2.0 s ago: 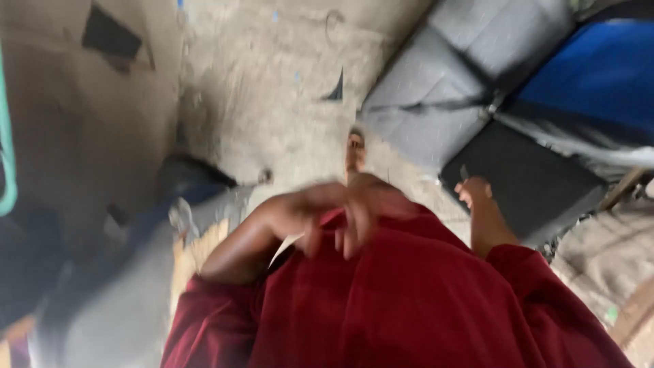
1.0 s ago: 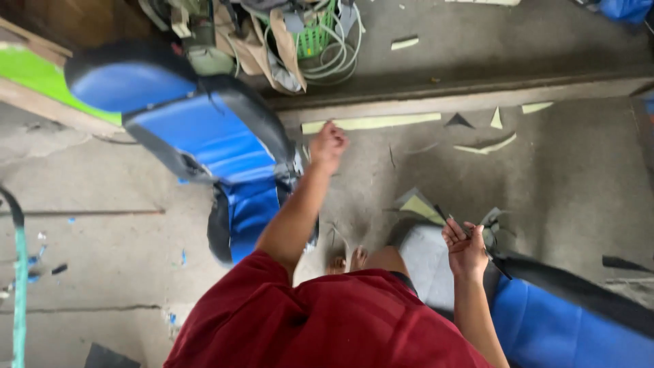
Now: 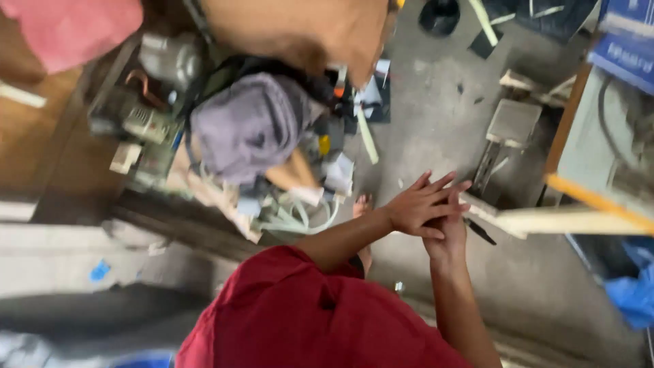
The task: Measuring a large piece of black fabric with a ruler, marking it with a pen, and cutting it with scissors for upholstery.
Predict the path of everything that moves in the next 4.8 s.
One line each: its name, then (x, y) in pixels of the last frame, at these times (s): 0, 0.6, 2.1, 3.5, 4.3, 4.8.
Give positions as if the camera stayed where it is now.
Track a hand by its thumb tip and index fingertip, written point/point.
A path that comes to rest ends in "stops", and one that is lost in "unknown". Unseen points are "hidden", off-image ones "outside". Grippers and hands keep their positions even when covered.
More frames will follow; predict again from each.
black pen: (474, 227) outside hidden outside outside outside
left hand: (446, 233)/(465, 196) outside outside outside outside outside
right hand: (447, 190)/(440, 191) outside unknown

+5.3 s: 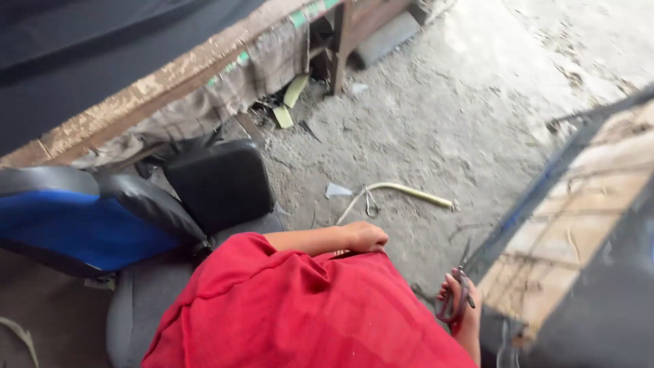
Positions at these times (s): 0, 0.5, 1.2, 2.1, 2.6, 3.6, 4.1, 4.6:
black pen: (465, 291) (455, 96) outside outside outside hidden hidden hidden
maroon-handled scissors: (457, 286) (445, 92) outside outside stops
large black fabric: (97, 56) (97, 56) (97, 56) outside outside outside outside outside
left hand: (383, 255)/(379, 251) (365, 117)/(359, 122) outside outside outside outside outside outside
right hand: (445, 275)/(450, 270) (438, 92)/(446, 86) outside outside outside outside outside outside

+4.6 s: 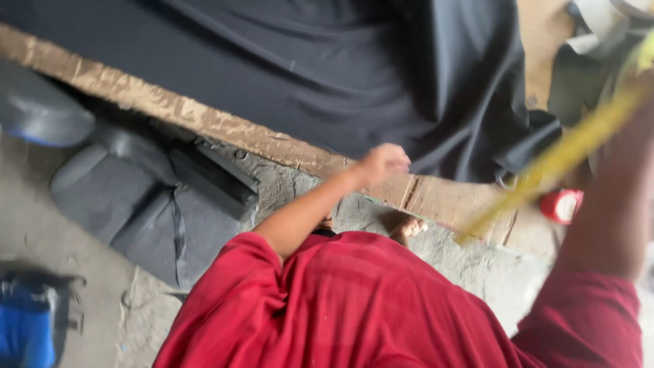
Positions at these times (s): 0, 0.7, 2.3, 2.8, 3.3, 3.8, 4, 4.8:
black pen: hidden (381, 141) hidden hidden (531, 136) (511, 234) (499, 224) (562, 142)
large black fabric: (347, 72) (306, 52) (385, 78) (445, 65) (451, 103) (483, 148) (460, 174) (490, 206)
long yellow ruler: (577, 143) (304, 97) (254, 150) (298, 142) (309, 145) (298, 142) (302, 149) (354, 269)
pale yellow foam strip: (636, 72) (619, 106) stops
left hand: (410, 170)/(411, 165) (317, 111)/(311, 104) (288, 176)/(283, 177) (313, 166)/(306, 168) (323, 157)/(315, 159) (312, 153)/(298, 148) (314, 161)/(303, 158) (345, 287)/(348, 296)
right hand: (638, 49)/(633, 41) (362, 134)/(362, 124) (427, 28)/(440, 18) unknown

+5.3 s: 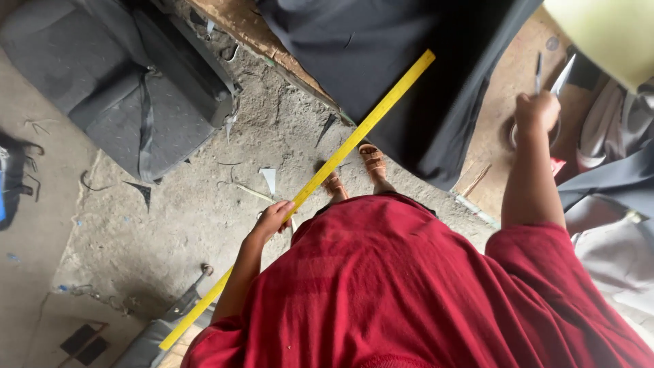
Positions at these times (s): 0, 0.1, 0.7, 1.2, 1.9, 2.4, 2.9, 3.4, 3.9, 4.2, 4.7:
black pen: (538, 82) (539, 80) (545, 99) (480, 60) (461, 54) (480, 45) (557, 98) (536, 76) (396, 100) (426, 109) outside
large black fabric: (409, 72) (409, 72) (409, 72) (409, 72) (409, 72) (409, 72) (447, 72) (441, 56) (427, 5) outside outside
long yellow ruler: (298, 200) (302, 202) (314, 213) (311, 213) (308, 220) (310, 217) (309, 158) (268, 144) (183, 114) (157, 97) (165, 78)
left hand: (292, 202)/(297, 211) (295, 210)/(300, 218) (305, 220)/(309, 229) (303, 220)/(307, 228) (304, 221)/(307, 227) (302, 221)/(307, 231) (301, 168)/(305, 179) (267, 151)/(269, 165) (175, 112)/(190, 127) (152, 87)/(167, 100) (157, 74)/(166, 97)
right hand: (519, 89)/(523, 99) (512, 89)/(519, 103) (531, 108)/(538, 116) (465, 52)/(453, 56) (437, 58)/(436, 61) (457, 51)/(456, 56) (556, 65)/(556, 60) (530, 52)/(534, 43) (387, 95)/(389, 90) (422, 96)/(418, 94) outside

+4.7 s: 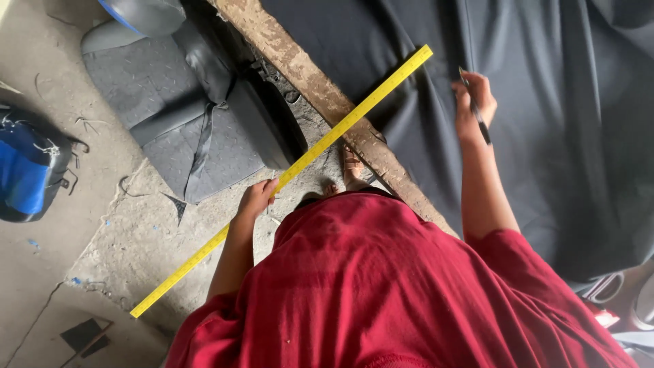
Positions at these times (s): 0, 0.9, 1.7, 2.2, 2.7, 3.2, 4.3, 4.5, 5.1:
black pen: (474, 105) (494, 8) (487, 38) (474, 34) (400, 131) (438, 186) outside outside (303, 63)
large black fabric: (511, 118) (511, 118) (511, 118) (511, 118) (521, 85) (469, 77) outside stops
long yellow ruler: (281, 181) (291, 183) (290, 180) (289, 183) (227, 138) (206, 121) (195, 135) (195, 134) (224, 100)
left hand: (277, 179)/(277, 195) (280, 178)/(282, 196) (285, 173)/(286, 190) (286, 173)/(287, 191) (218, 140)/(227, 154) (186, 98)/(197, 111) (161, 114)/(174, 130) (160, 113)/(174, 130) (209, 58)/(219, 71)
right hand: (464, 86)/(464, 76) (491, 4)/outside (461, 39)/(458, 39) (456, 44)/(453, 48) (392, 123)/(398, 110) (441, 187)/(438, 174) outside outside (291, 65)/(302, 38)

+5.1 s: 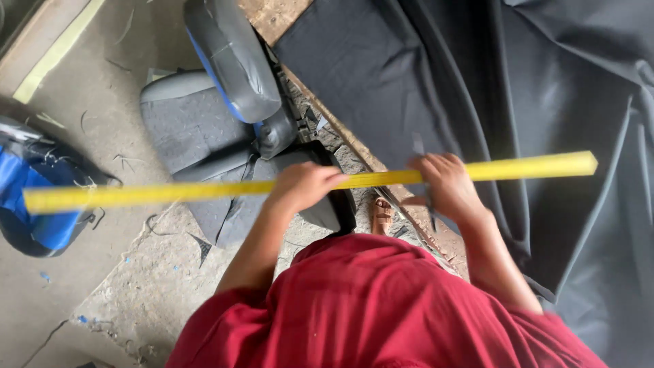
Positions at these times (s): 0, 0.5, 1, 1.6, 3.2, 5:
black pen: (425, 184) (610, 327) (560, 285) (532, 227) (627, 220) (533, 257)
large black fabric: (506, 133) (506, 133) (480, 129) (463, 147) (445, 146) (445, 146)
long yellow ruler: (312, 184) (608, 188) (516, 180) (450, 149) (437, 94) (437, 94)
left hand: (345, 177)/(340, 179) (313, 21)/(294, 4) outside (375, 182)/(385, 178) outside (336, 69)/(328, 47)
right hand: (415, 186)/(423, 161) (606, 310)/(608, 307) (540, 261)/(562, 263) (516, 211)/(531, 208) (645, 208)/(651, 216) (531, 253)/(538, 254)

